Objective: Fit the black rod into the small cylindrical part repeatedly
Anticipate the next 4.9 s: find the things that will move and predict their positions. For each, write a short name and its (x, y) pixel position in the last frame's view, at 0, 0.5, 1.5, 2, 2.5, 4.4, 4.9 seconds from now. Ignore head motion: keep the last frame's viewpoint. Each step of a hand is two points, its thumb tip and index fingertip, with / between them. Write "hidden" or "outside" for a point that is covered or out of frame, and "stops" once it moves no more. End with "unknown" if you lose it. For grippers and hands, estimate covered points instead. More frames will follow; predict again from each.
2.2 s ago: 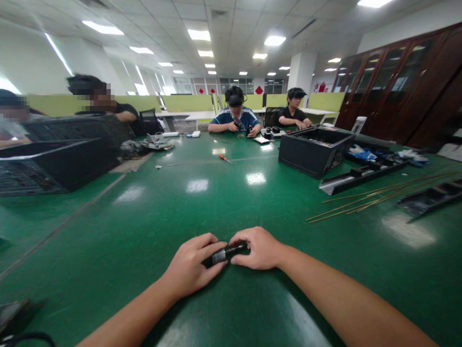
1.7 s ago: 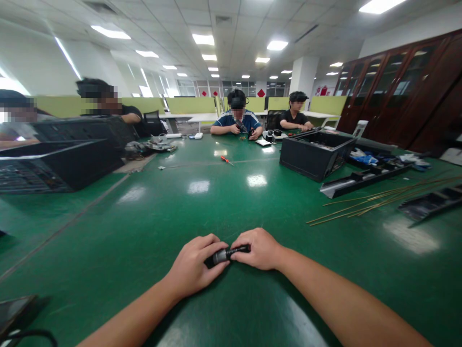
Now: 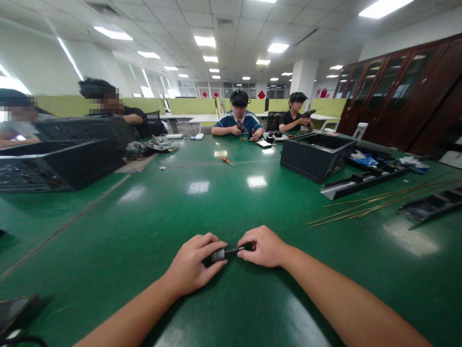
black and silver cylindrical part with rod: (219, 254) (218, 254) (215, 251) (134, 226) hidden (133, 237) (133, 237)
small black coiled piece: (246, 247) (249, 245) (251, 241) (250, 229) (250, 230) hidden hidden
left hand: (222, 260)/(228, 246) (220, 259)/(226, 245) (218, 256)/(223, 242) (147, 221)/(139, 214) unknown
right hand: (239, 255)/(235, 251) (241, 253)/(238, 249) (245, 248)/(241, 245) (248, 234)/(247, 231) (247, 235)/(247, 233) (248, 220)/(243, 224) (247, 222)/(243, 223)

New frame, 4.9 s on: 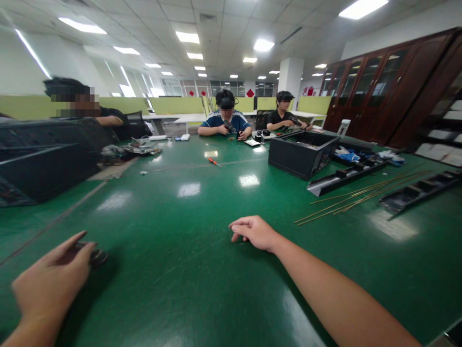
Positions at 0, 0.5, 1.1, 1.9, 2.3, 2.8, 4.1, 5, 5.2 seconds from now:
black and silver cylindrical part with rod: (97, 257) (158, 253) (210, 250) (211, 259) stops
right hand: (231, 228)/(228, 230) (231, 230)/(227, 227) (228, 252)/(229, 230) (221, 262)/(220, 259) (221, 262)/(218, 259) (221, 261)/(218, 256) (222, 259)/(219, 256) stops

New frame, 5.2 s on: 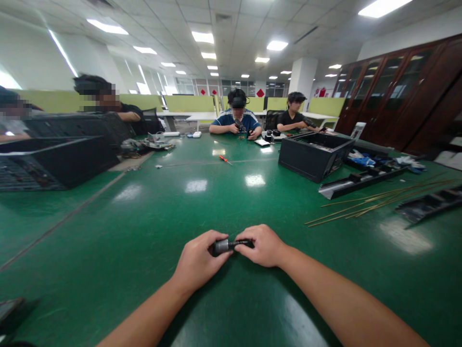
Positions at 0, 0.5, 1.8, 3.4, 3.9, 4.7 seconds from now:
black and silver cylindrical part with rod: (222, 247) (222, 246) (220, 242) (147, 221) (89, 235) (106, 243)
small black coiled piece: (244, 242) (245, 241) (248, 236) (247, 234) (248, 236) (235, 237)
left hand: (229, 250)/(228, 240) (228, 251)/(227, 239) (227, 246)/(224, 235) (158, 216)/(145, 219) (117, 230)/(68, 231) (204, 234)/(204, 213)
right hand: (237, 248)/(234, 246) (238, 248)/(235, 245) (243, 242)/(240, 240) (243, 241)/(241, 238) (243, 243)/(240, 239) (235, 236)/(233, 248)

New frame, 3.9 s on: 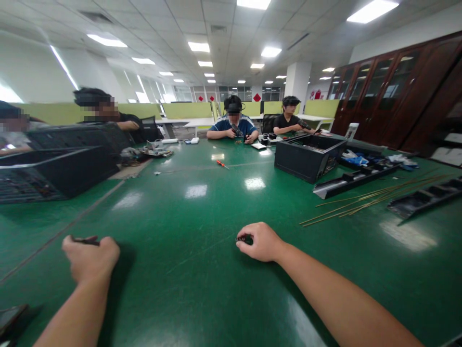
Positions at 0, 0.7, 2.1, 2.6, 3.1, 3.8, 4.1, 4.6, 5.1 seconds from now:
black and silver cylindrical part with rod: (91, 242) (106, 248) (106, 248) (106, 248) (107, 242) (203, 230) (214, 250) stops
small black coiled piece: (243, 238) (230, 239) hidden hidden hidden hidden (234, 247) stops
left hand: (117, 237)/(70, 239) (200, 237)/(200, 217) unknown
right hand: (238, 245)/(236, 241) (230, 238)/(228, 250) (225, 257)/(222, 250) (225, 258)/(222, 251) (226, 259)/(222, 250) (229, 250)/(230, 222) (229, 255)/(227, 240) (228, 255)/(227, 252) (229, 255)/(227, 251)

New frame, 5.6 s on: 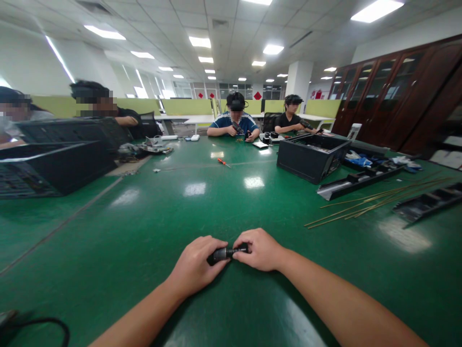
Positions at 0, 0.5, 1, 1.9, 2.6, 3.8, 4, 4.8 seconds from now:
black and silver cylindrical part with rod: (220, 254) (218, 254) (216, 252) (213, 245) (129, 228) (129, 242) stops
small black coiled piece: (241, 249) (242, 246) (244, 245) (247, 241) (246, 239) hidden hidden hidden
left hand: (225, 258)/(227, 248) (223, 257)/(226, 247) (221, 256)/(224, 245) (217, 249)/(218, 238) (143, 224)/(135, 220) (162, 214)/(155, 208) unknown
right hand: (235, 256)/(232, 253) (237, 255)/(235, 251) (239, 253)/(236, 250) (241, 248)/(239, 244) (241, 244)/(239, 239) (231, 242)/(228, 249) (230, 247)/(228, 250) (230, 256)/(227, 252)

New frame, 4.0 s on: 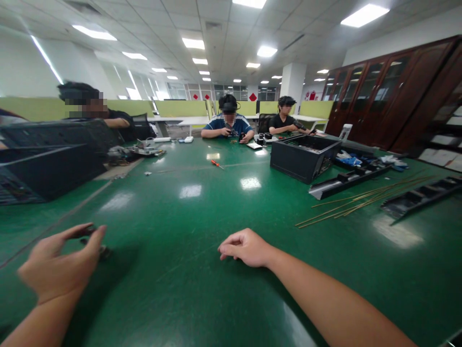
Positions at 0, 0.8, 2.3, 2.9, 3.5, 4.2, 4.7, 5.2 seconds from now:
black and silver cylindrical part with rod: (103, 253) (103, 253) (200, 257) (205, 257) (205, 257) (201, 255) stops
small black coiled piece: hidden hidden (229, 253) (233, 250) (233, 249) (233, 246) (235, 244) (237, 243)
right hand: (219, 250)/(218, 253) (219, 260)/(217, 255) (219, 262)/(217, 257) (225, 257)/(221, 256) (225, 256)/(222, 255) (227, 252)/(224, 251) (229, 251)/(225, 249) (230, 250)/(227, 246)

